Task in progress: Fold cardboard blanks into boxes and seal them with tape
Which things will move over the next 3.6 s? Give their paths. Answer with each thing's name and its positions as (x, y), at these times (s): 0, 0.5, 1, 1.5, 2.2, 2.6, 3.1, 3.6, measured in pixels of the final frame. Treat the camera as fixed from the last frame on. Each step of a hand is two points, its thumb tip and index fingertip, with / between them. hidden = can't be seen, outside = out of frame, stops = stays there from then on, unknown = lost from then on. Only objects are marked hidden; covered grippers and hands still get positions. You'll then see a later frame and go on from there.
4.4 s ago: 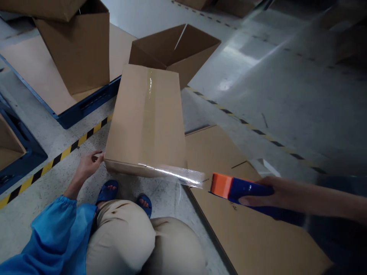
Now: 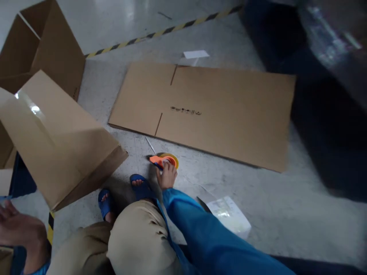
taped brown cardboard box: (60, 141) (52, 154) (56, 150) (37, 165) (39, 162) (40, 162) (35, 165) (40, 161)
orange and blue tape dispenser: (163, 162) (160, 174) stops
left hand: (62, 188)/(48, 169) (81, 207)/(53, 218) (95, 203)/(90, 195) (60, 209)/(61, 199) (59, 216)/(62, 200) (61, 213)/(64, 199) (81, 190)/(74, 177) (71, 191)/(71, 176)
right hand: (155, 167)/(160, 159) (117, 169)/(123, 148) (115, 194)/(103, 191) (108, 163)/(110, 158) (111, 169)/(102, 157) (112, 167)/(101, 161) (77, 196)/(63, 187) (99, 162)/(95, 146)

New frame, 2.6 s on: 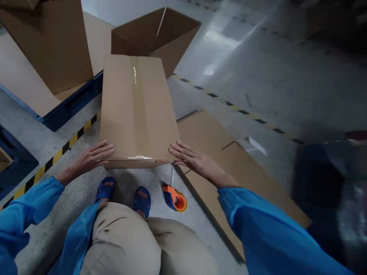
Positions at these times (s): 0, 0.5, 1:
left hand: (106, 160)/(111, 151) (134, 157)/(135, 143) (135, 152)/(139, 141)
right hand: (176, 163)/(168, 150) (130, 159)/(125, 143) (167, 150)/(170, 135)

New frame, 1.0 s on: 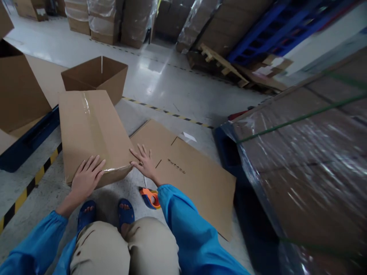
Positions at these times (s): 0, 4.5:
taped brown cardboard box: (95, 137) (87, 138)
left hand: (102, 172)/(104, 161) (86, 199)/(84, 197)
right hand: (129, 163)/(129, 150) (152, 202)/(154, 201)

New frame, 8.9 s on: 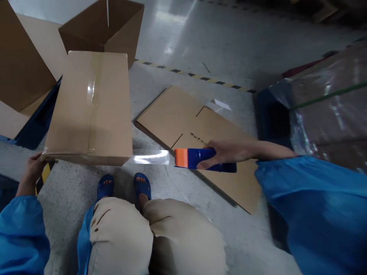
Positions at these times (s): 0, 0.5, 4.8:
taped brown cardboard box: (93, 108) (94, 106) (104, 107)
orange and blue tape dispenser: (198, 159) (176, 160) (171, 177)
right hand: (192, 167)/(204, 165) (175, 167)/(182, 163) (154, 153)/(148, 142)

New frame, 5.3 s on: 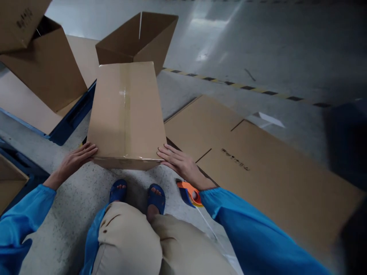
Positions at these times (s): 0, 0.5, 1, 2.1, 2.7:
taped brown cardboard box: (126, 115) (125, 116) (124, 113) (122, 116) (120, 123)
left hand: (91, 160)/(97, 151) (98, 167)/(101, 151) (133, 159)/(139, 141) (113, 158)/(113, 139) (105, 162)/(106, 149)
right hand: (162, 164)/(156, 155) (161, 172)/(159, 156) (156, 162)/(156, 145) (138, 165)/(138, 150) (127, 164)/(122, 150)

